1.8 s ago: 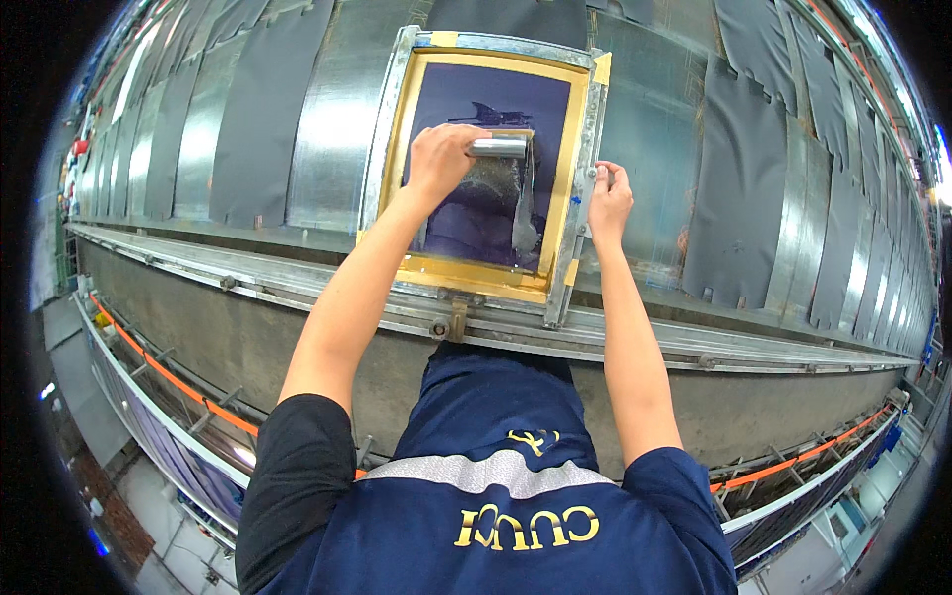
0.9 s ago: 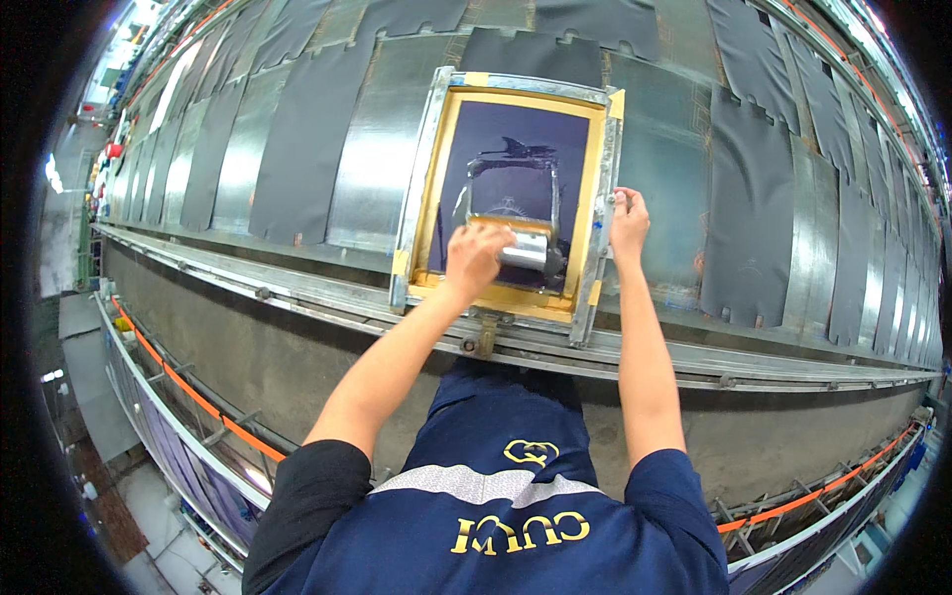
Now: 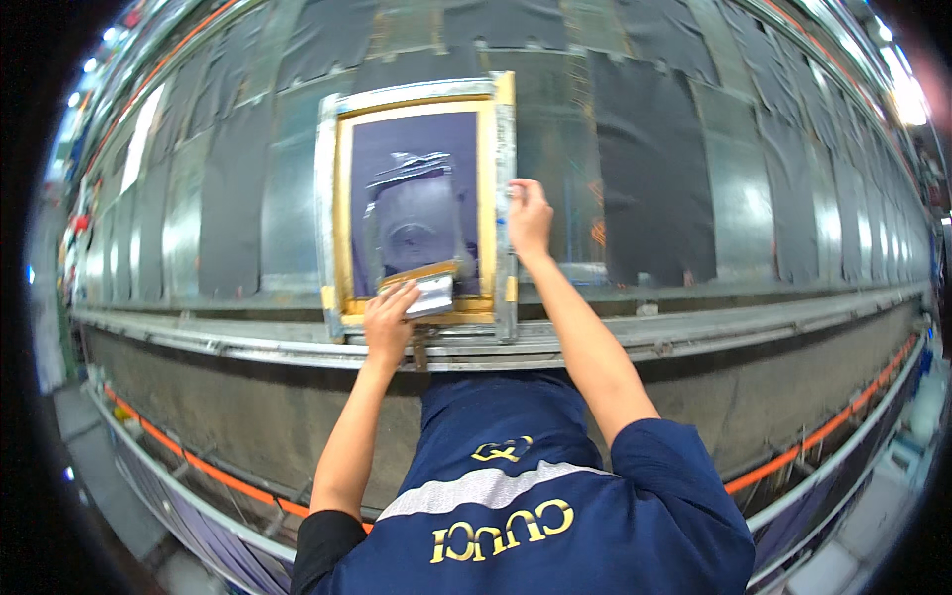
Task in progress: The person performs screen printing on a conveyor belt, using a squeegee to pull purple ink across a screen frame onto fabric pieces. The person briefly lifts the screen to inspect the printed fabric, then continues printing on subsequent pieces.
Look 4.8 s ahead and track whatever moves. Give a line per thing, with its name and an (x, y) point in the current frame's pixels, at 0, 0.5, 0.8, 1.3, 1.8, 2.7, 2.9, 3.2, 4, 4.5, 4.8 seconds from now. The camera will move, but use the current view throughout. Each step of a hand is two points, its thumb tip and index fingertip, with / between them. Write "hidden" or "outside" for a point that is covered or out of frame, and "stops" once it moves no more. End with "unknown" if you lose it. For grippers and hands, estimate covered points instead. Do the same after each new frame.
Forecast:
metal screen printing frame with purple mesh: (418, 202) (420, 210) (422, 210) (424, 208) (415, 213) (229, 239) (240, 236) (239, 235) (244, 236) (204, 236) (159, 252)
squeegee with metal handle and amber blade: (419, 292) (413, 249) (421, 207) (418, 194) (426, 288) (235, 318) (231, 293) (232, 228) (238, 248) (214, 296) (168, 295)
left hand: (405, 315)/(416, 290) (397, 264)/(414, 246) (405, 215)/(421, 207) (404, 201)/(418, 189) (413, 300)/(427, 281) (231, 333)/(233, 315) (228, 305)/(232, 292) (225, 234)/(230, 224) (231, 253)/(239, 247) (212, 309)/(211, 291) (168, 307)/(167, 292)
right hand: (517, 184)/(515, 186) (522, 186)/(521, 186) (524, 190)/(524, 190) (526, 187)/(524, 186) (531, 174)/(530, 173) (287, 211)/(291, 209) (289, 210)/(294, 208) (289, 212)/(294, 211) (294, 210)/(299, 206) (246, 197)/(253, 193) (182, 229)/(186, 225)

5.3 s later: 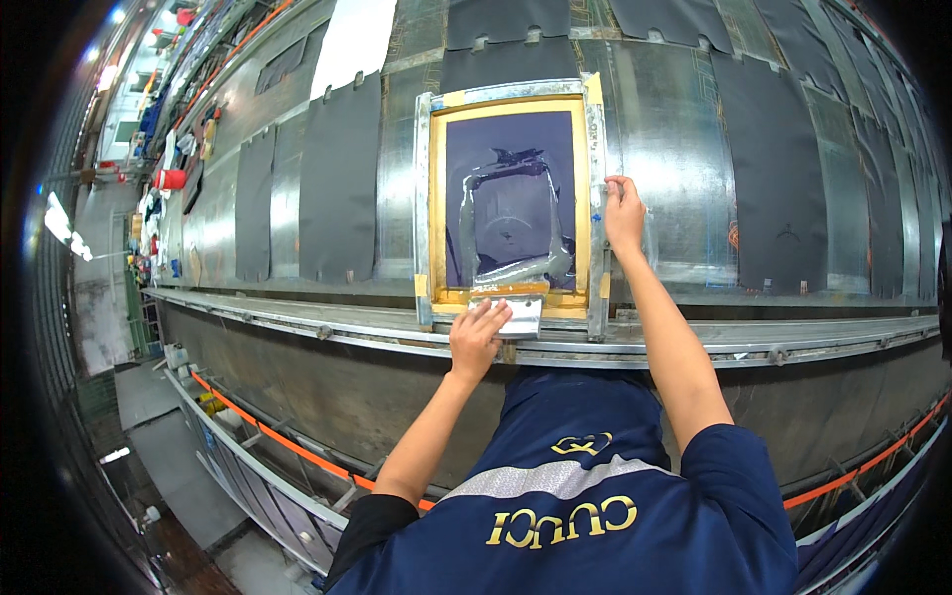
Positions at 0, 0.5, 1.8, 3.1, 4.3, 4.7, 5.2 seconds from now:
metal screen printing frame with purple mesh: (510, 201) (512, 199) (432, 203) (349, 217) (274, 227) (250, 236) (261, 234)
squeegee with metal handle and amber blade: (506, 312) (511, 192) (448, 276) (340, 261) (288, 276) (257, 285) (255, 230)
left hand: (492, 331)/(510, 310) (494, 202)/(509, 194) (439, 296)/(450, 274) (336, 264)/(341, 259) (287, 290)/(287, 275) (256, 296)/(256, 283) (251, 236)/(252, 228)
right hand: (614, 182)/(610, 182) (615, 186)/(614, 186) (536, 162)/(536, 160) (409, 196)/(414, 195) (313, 202)/(318, 199) (280, 217)/(285, 216) (286, 219)/(291, 217)

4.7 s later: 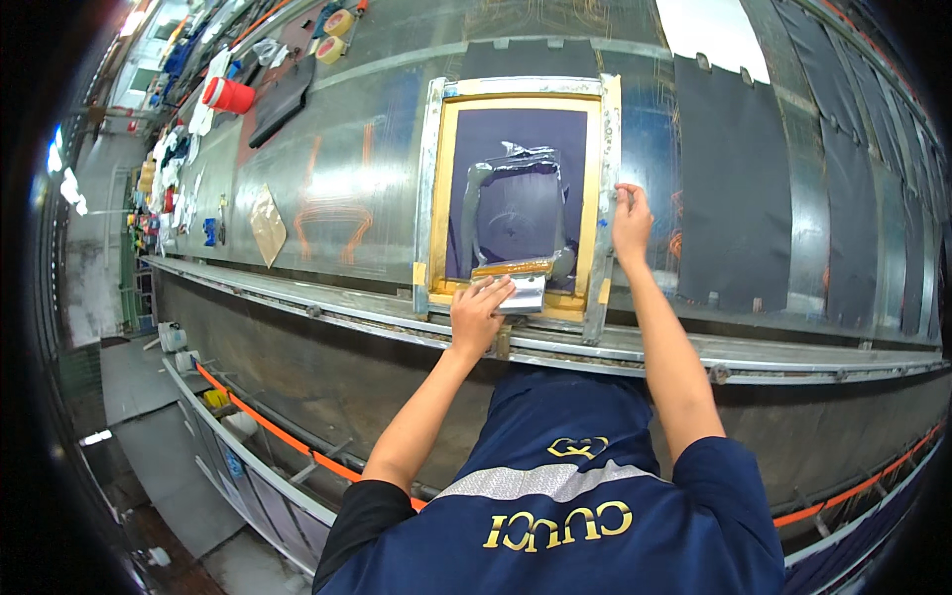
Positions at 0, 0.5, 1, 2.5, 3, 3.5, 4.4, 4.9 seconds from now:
squeegee with metal handle and amber blade: (509, 289) (517, 190) (513, 244) (487, 327) (444, 240) (479, 155) (504, 284) (517, 259)
left hand: (498, 308)/(513, 286) (500, 198)/(514, 184) (493, 250)/(514, 242) (469, 326)/(485, 312) (448, 254)/(437, 265) (480, 170)/(467, 171) (487, 301)/(509, 281) (495, 278)/(511, 255)

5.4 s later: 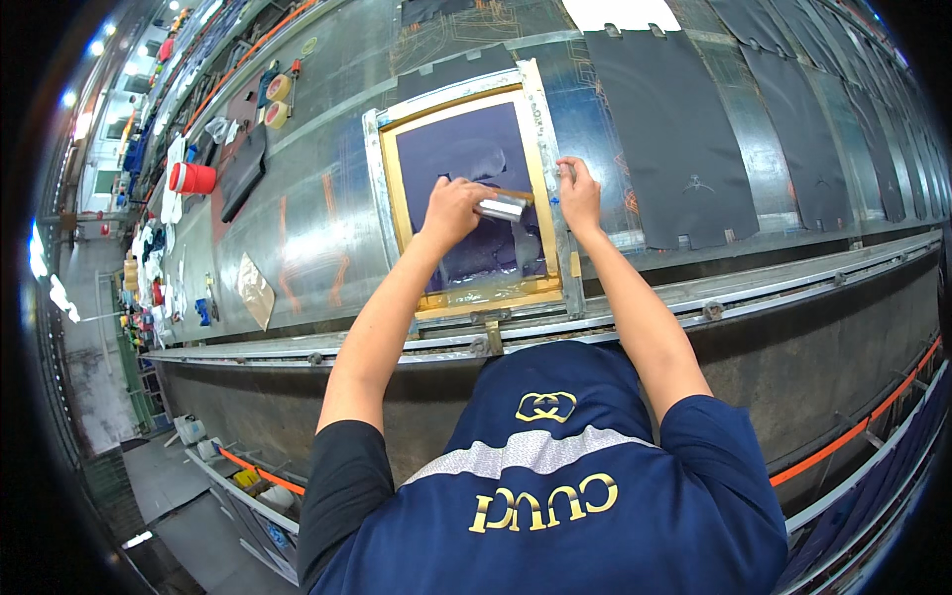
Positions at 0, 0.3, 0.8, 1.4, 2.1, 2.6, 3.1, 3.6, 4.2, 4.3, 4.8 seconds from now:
metal screen printing frame with purple mesh: (472, 193) (469, 195) (472, 207) (473, 204) (475, 199) (353, 245) (298, 299) (264, 380) (221, 419) (209, 412) (178, 385)
squeegee with metal handle and amber blade: (495, 204) (504, 261) (482, 333) (445, 228) (422, 271) (324, 304) (289, 370) (314, 446) (274, 470) (257, 460) (209, 420)
left hand: (472, 208)/(490, 198) (479, 266)/(500, 255) (467, 346)/(481, 323) (453, 245)/(442, 234) (423, 282)/(412, 275) (304, 309)/(324, 303) (275, 377)/(289, 368) (304, 452)/(313, 450) (264, 475)/(279, 476) (248, 466)/(263, 468) (202, 426)/(215, 431)
right hand: (564, 165)/(562, 163) (564, 164)/(561, 161) (566, 163)/(564, 160) (570, 162)/(568, 159) (570, 162)/(567, 160) (452, 159)/(456, 150) (369, 215)/(375, 206) (274, 302)/(274, 302) (200, 370)/(201, 369) (190, 362)/(191, 362) (163, 348)/(164, 349)

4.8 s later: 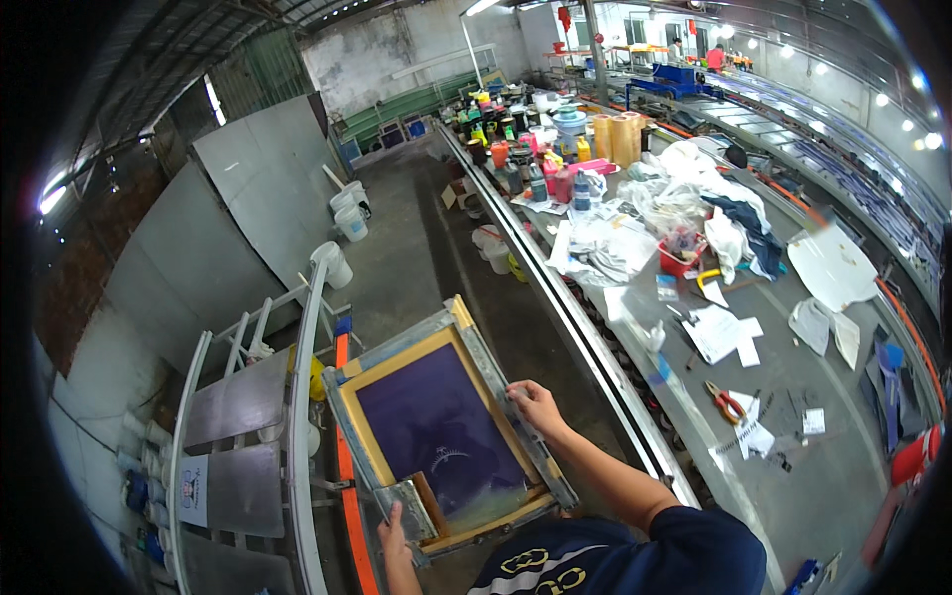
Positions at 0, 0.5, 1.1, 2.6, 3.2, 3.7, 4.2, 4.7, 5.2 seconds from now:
metal screen printing frame with purple mesh: (443, 434) (390, 319) (402, 239) (373, 171) (367, 160) (383, 147) (392, 136) (419, 123) (448, 116)
squeegee with metal handle and amber blade: (409, 507) (374, 394) (372, 277) (359, 194) (355, 178) (370, 162) (380, 150) (405, 131) (439, 118)
left hand: (392, 505)/(392, 512) (362, 388)/(365, 406) (366, 266)/(366, 277) (355, 188)/(354, 197) (351, 175)/(352, 182) (367, 158)/(367, 164) (376, 146)/(379, 151) (403, 127)/(405, 132) (439, 114)/(441, 119)
right hand: (509, 391)/(506, 389) (430, 279)/(428, 277) (440, 221)/(442, 220) (391, 156)/(392, 156) (381, 148)/(381, 149) (396, 140)/(396, 141) (402, 129)/(402, 130) (428, 120)/(428, 121) (451, 116)/(452, 117)

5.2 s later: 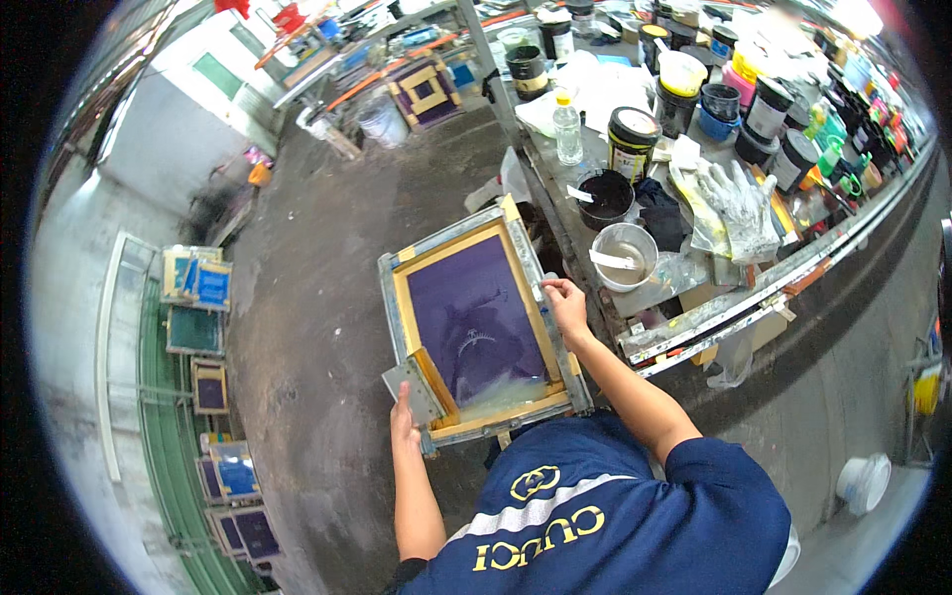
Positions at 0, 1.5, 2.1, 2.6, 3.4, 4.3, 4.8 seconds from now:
metal screen printing frame with purple mesh: (476, 326) (488, 246) stops
squeegee with metal handle and amber blade: (419, 388) (432, 256) (470, 290) (470, 238) (469, 275) (439, 267) (441, 266)
clear plastic bottle with yellow cap: (567, 131) (566, 128) (535, 174) (567, 363) (515, 311) (539, 322) (538, 324)
left hand: (403, 384)/(413, 382) (420, 246)/(430, 256) (462, 300)/(473, 292) (461, 249)/(463, 240) (468, 285)/(468, 286) (439, 268)/(439, 272) (444, 275)/(441, 277)
right hand: (545, 287)/(541, 285) (555, 139)/(607, 123) (532, 184)/(559, 170) (560, 369)/(596, 362) (506, 329)/(531, 293) (526, 332)/(533, 318) (532, 337)/(531, 309)

